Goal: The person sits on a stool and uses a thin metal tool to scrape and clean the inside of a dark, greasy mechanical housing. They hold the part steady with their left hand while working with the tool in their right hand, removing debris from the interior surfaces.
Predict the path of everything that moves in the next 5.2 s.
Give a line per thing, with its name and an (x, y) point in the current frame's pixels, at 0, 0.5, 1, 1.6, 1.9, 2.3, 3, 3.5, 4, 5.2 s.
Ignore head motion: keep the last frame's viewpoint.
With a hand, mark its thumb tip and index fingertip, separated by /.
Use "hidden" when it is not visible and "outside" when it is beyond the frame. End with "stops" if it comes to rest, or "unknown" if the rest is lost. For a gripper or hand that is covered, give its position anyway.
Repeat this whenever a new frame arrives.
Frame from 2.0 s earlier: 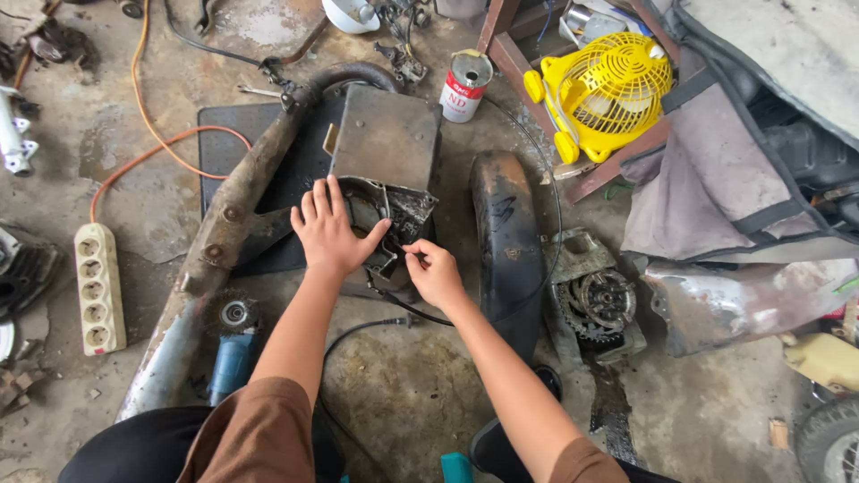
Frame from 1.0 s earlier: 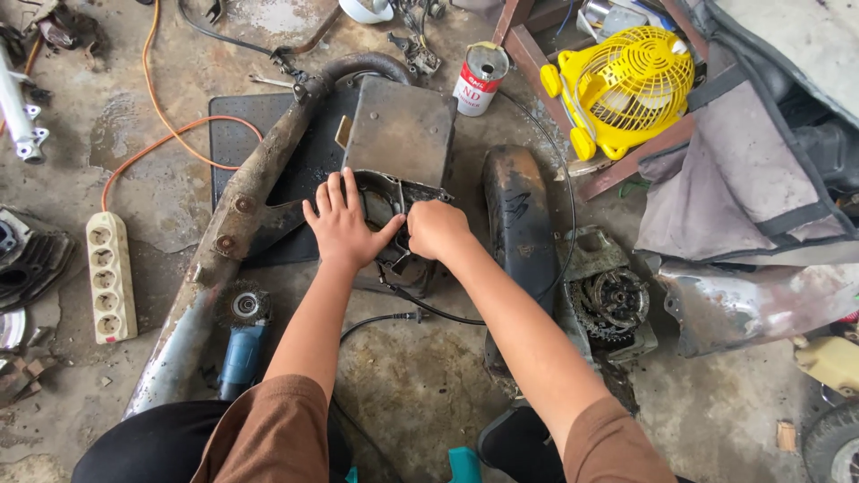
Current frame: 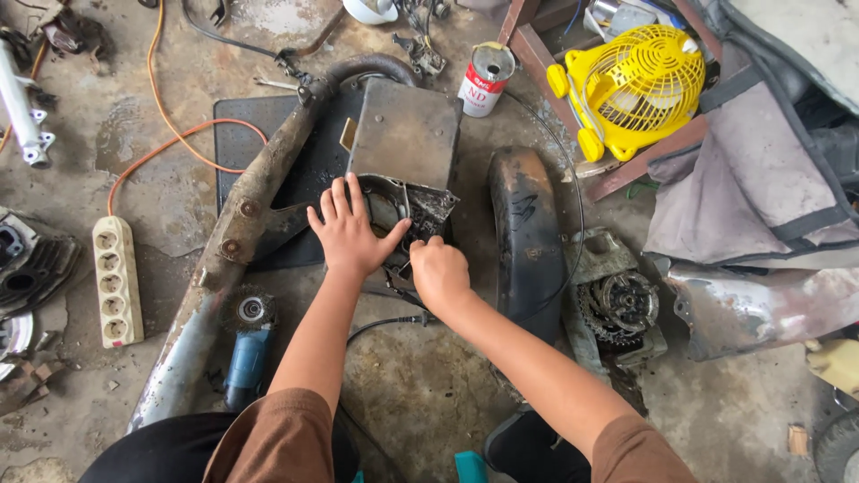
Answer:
thin metal scraping tool: (409, 251) (419, 232) (425, 245) (431, 259) (421, 268) (418, 269) (426, 261) (423, 255) (422, 255) (415, 257)
right hand: (427, 253)/(422, 252) (428, 234)/(430, 237) (406, 227)/(411, 236) (451, 270)/(442, 263) (443, 276)/(431, 272) (430, 282)/(425, 281) (442, 273)/(435, 266) (438, 264)/(434, 262) (438, 254)/(432, 253) (432, 262)/(421, 260)

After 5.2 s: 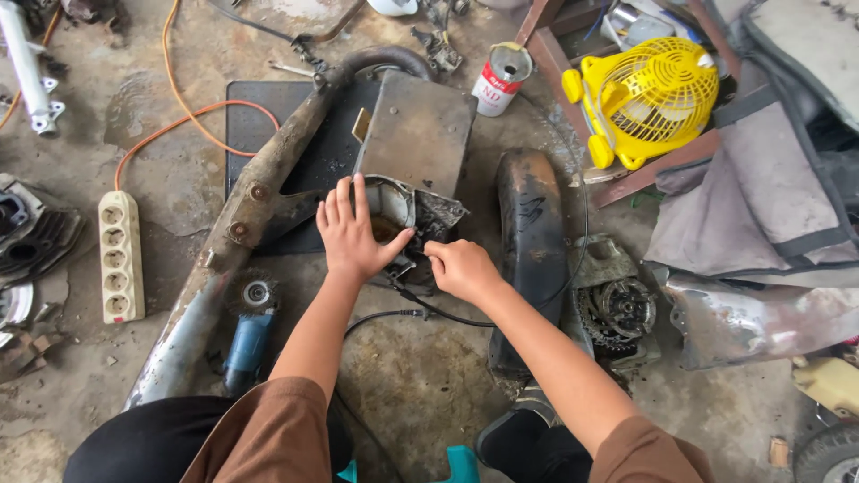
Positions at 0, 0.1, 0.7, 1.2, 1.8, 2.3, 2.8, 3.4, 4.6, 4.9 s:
right hand: (437, 260)/(425, 257) (435, 258)/(430, 260) (433, 259)/(431, 261) (431, 271)/(426, 274) (428, 265)/(423, 263) (425, 268)/(420, 264) (424, 270)/(416, 268) (425, 271)/(421, 272) (426, 273)/(419, 270) (415, 272)/(410, 266)

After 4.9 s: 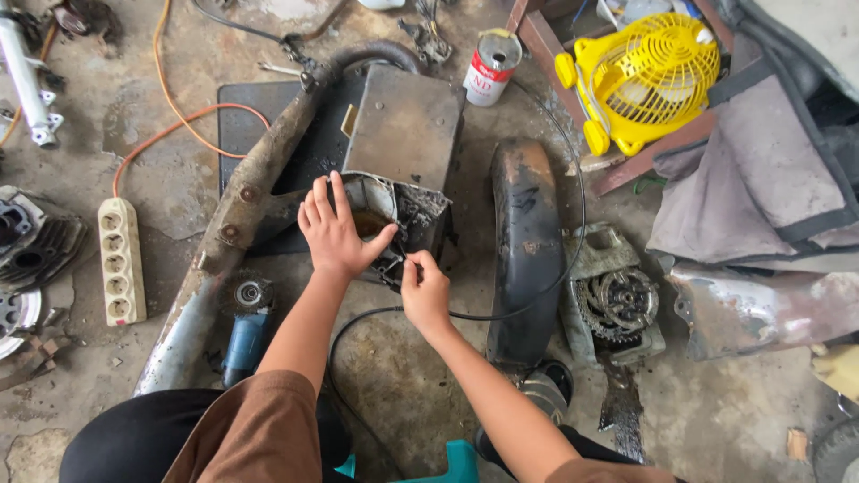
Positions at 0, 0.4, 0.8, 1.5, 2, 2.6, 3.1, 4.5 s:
right hand: (408, 266)/(403, 261) (419, 258)/(414, 258) (409, 261)/(403, 256) (420, 245)/(423, 249) (422, 243)/(418, 248) (423, 245)/(410, 243) (430, 269)/(420, 254) (431, 270)/(425, 262)

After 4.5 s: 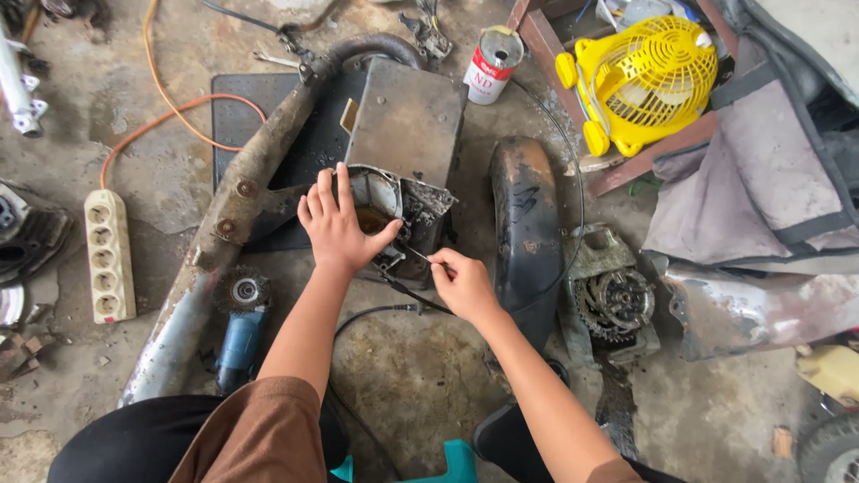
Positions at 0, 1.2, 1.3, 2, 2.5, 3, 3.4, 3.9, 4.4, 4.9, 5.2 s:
right hand: (436, 270)/(430, 262) (428, 268)/(422, 261) (426, 271)/(419, 265) (419, 266)/(417, 257) (431, 266)/(425, 259) (427, 250)/(420, 255) (431, 255)/(443, 258) (423, 265)/(422, 264) (443, 261)/(439, 263) (438, 259)/(431, 255) (433, 252)/(426, 256)

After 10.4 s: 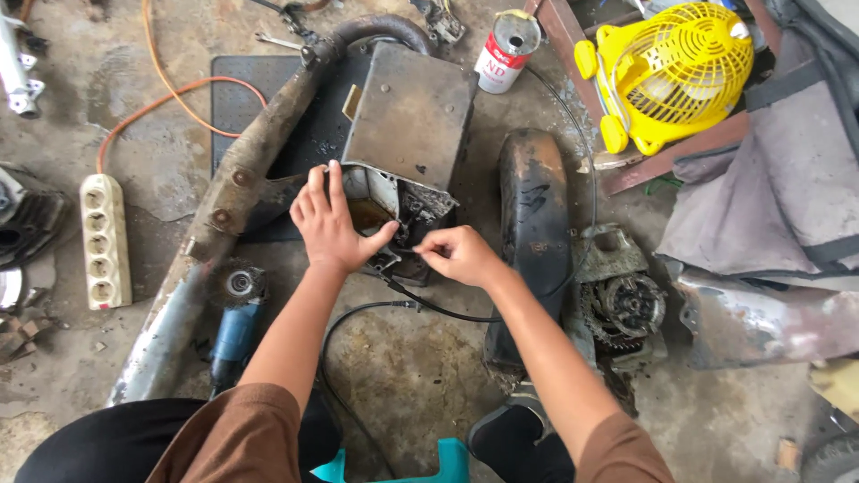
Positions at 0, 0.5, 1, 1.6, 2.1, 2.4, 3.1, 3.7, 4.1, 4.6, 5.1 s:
thin metal scraping tool: (407, 251) (406, 250) (438, 234) (426, 243) (423, 236) (428, 243) (426, 247) (430, 250) (427, 238) (428, 247) (424, 246)
left hand: (396, 226)/(333, 162) (397, 222)/(337, 160) (405, 210)/(348, 149) (405, 199)/(348, 145) (408, 200)/(350, 147) (408, 203)/(352, 149) (410, 206)/(357, 147) (409, 204)/(355, 147) stops
right hand: (426, 257)/(419, 256) (415, 262)/(407, 256) (447, 249)/(440, 241) (436, 257)/(427, 251) (431, 249)/(424, 245) (436, 255)/(427, 249) (430, 259)/(422, 255) (435, 261)/(426, 257) (432, 250)/(425, 243) (431, 257)/(424, 257) (430, 259)/(421, 251)

